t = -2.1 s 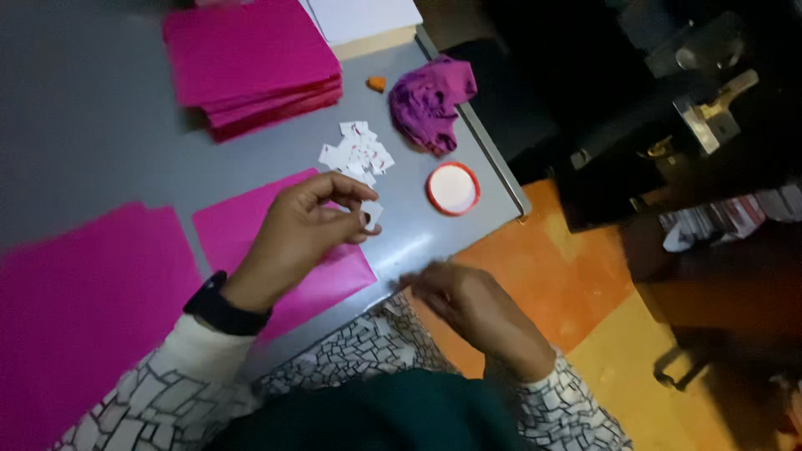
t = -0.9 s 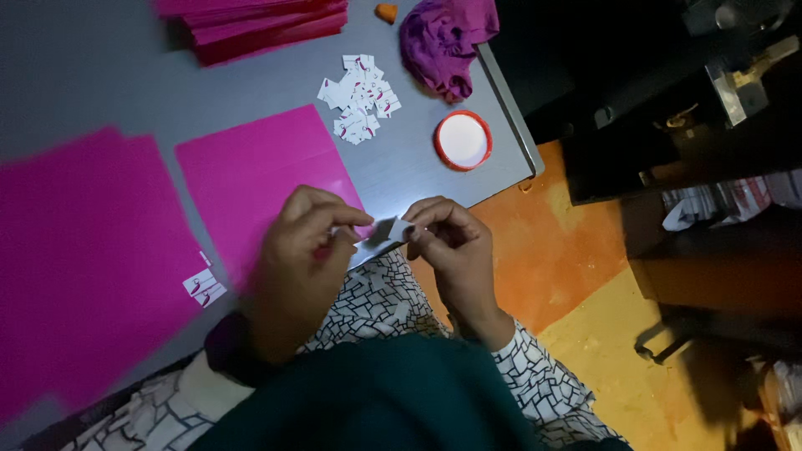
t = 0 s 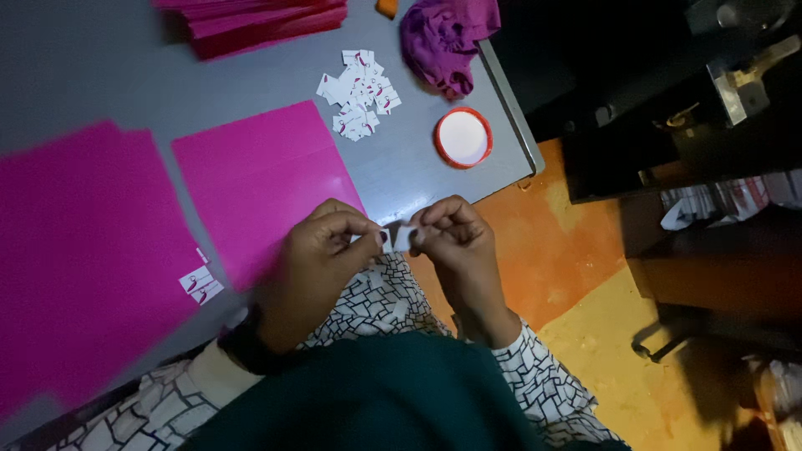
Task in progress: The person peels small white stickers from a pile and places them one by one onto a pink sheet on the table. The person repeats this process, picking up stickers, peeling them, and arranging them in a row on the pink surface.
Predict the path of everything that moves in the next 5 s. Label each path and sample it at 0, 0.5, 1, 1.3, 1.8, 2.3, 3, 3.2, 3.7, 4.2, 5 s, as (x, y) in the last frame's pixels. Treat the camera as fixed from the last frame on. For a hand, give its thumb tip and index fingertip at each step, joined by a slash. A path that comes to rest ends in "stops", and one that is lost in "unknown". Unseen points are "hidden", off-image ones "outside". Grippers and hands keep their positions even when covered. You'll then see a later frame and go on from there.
small white printed sticker: (402, 238) (409, 232) (386, 232) (384, 234) (375, 228) (368, 223) (357, 224) stops
left hand: (380, 241)/(385, 238) (392, 255)/(400, 249) (370, 243)/(370, 247) (355, 238)/(368, 251) (361, 235)/(354, 264) (301, 244)/(318, 231) (322, 257)/(339, 241) (322, 257)/(338, 240) (327, 258)/(345, 235) (330, 263)/(350, 235) (326, 267)/(352, 236)
right hand: (412, 231)/(430, 220) (419, 229)/(416, 216) (423, 215)/(417, 198) (403, 226)/(403, 208) (377, 264)/(375, 259) (406, 222)/(406, 218) (397, 228)/(408, 217) (397, 228)/(407, 217) (397, 227)/(407, 217) (398, 227)/(403, 224) (396, 226)/(399, 224)

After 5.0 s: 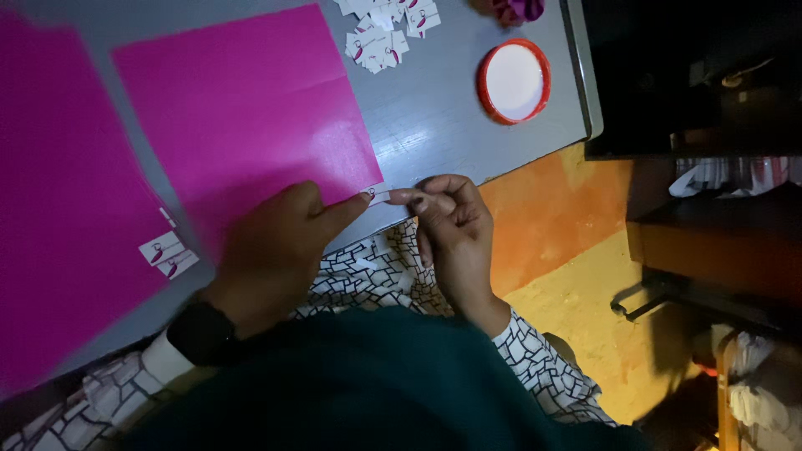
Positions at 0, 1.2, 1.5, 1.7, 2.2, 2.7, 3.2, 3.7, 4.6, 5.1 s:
left hand: (327, 236)/(361, 198) (349, 226)/(352, 211) (337, 231)/(352, 205) (323, 233)/(360, 194) (313, 235)/(358, 193) (324, 231)/(352, 193) (327, 218)/(346, 179) (325, 220)/(347, 180) (298, 231)/(351, 180) (306, 230)/(339, 213)
right hand: (420, 196)/(423, 194) (418, 195)/(424, 194) (421, 195)/(425, 192) (421, 195)/(427, 192) (440, 187)/(445, 189) (424, 186)/(414, 170) (399, 187)/(380, 173) (393, 184)/(379, 176) (415, 190)/(397, 191) (393, 179)/(387, 183)

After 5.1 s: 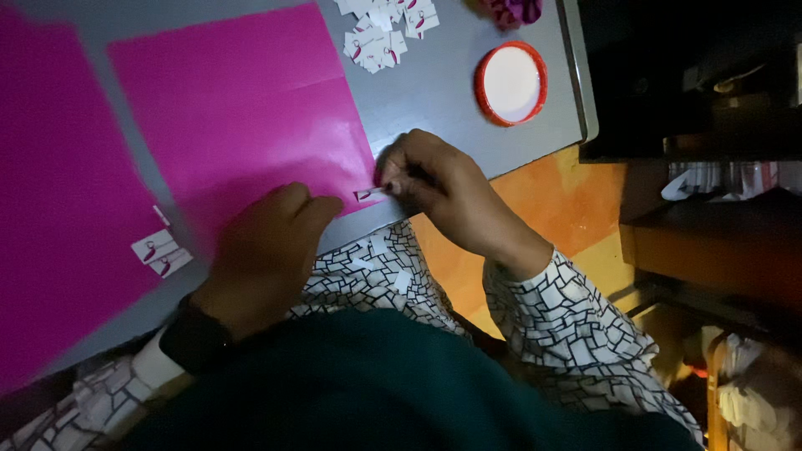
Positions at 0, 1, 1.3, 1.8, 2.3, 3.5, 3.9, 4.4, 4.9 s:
small white printed sticker: (368, 193) (373, 196) (372, 196) (372, 195) (372, 196) (370, 195) (368, 191) (362, 199) (384, 253)
glossy pink sheet: (247, 119) (247, 119) (247, 119) (247, 119) (247, 119) (247, 119) (244, 123) (243, 131) (296, 181)
left hand: (305, 230)/(338, 212) (304, 258)/(355, 211) (313, 262)/(359, 213) (310, 258)/(362, 206) (303, 256)/(361, 204) (306, 246)/(354, 208) (324, 231)/(340, 210) (348, 259)/(338, 197) (352, 269)/(359, 260)
right hand: (394, 179)/(389, 183) (397, 180)/(387, 184) (394, 182)/(386, 184) (398, 182)/(386, 184) (399, 184)/(388, 184) (399, 216)/(385, 180) (388, 217)/(387, 170) (384, 228)/(372, 192) (462, 188)/(462, 147)

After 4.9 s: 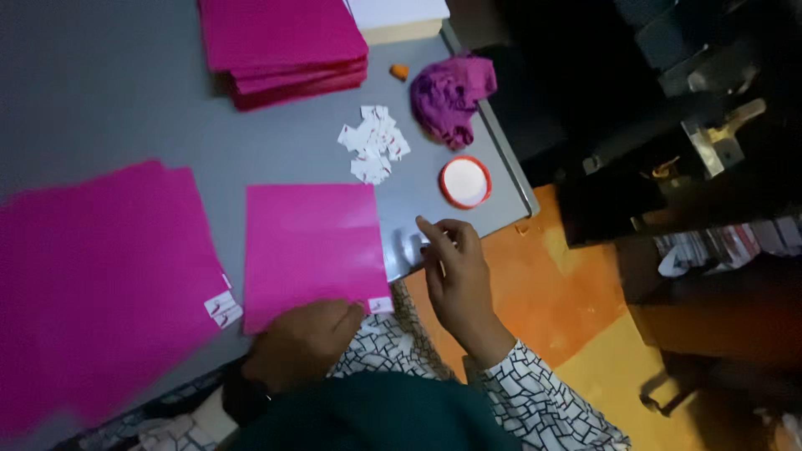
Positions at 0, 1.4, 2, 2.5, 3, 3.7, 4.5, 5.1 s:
small white printed sticker: (380, 304) (216, 281) stops
glossy pink sheet: (315, 254) (129, 238) stops
glossy pink sheet: (282, 28) (290, 225) (305, 225) stops
small white printed sticker: hidden hidden (325, 256) (348, 262) (350, 265) (351, 266) (351, 279) (348, 278)
left hand: (356, 318)/(360, 309) (140, 304)/(177, 256) (315, 263)/(305, 200) (328, 265)/(335, 230) (342, 267)/(340, 252) (339, 270)/(340, 258) (346, 283)/(348, 268) (343, 280)/(347, 265)
right hand: (430, 248)/(423, 218) (352, 268)/(336, 256) (353, 260)/(351, 249) (356, 265)/(354, 253) (354, 277)/(353, 254) (361, 276)/(359, 257) (362, 274)/(357, 272) (357, 283)/(358, 280)

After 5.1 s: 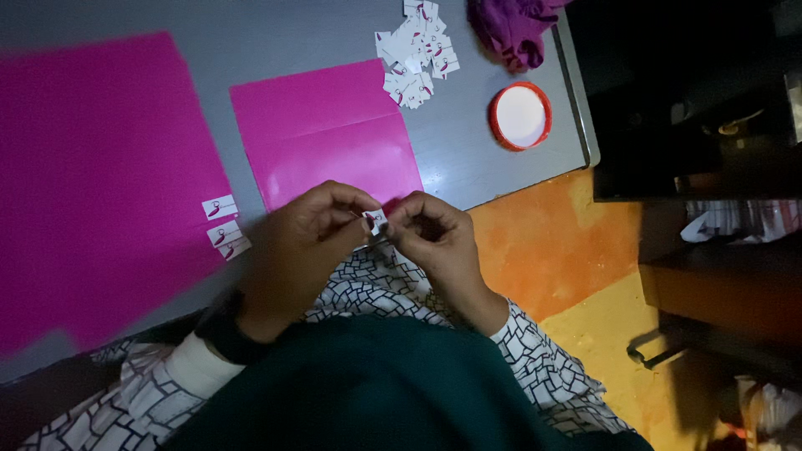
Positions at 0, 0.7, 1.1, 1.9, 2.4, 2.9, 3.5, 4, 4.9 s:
left hand: (370, 224)/(376, 207) (371, 224)/(370, 215) (372, 229)/(368, 218) (373, 231)/(368, 220) (371, 229)/(368, 220) (371, 229)/(368, 220) (369, 228)/(366, 222) (368, 228)/(365, 219) (362, 231)/(360, 216)

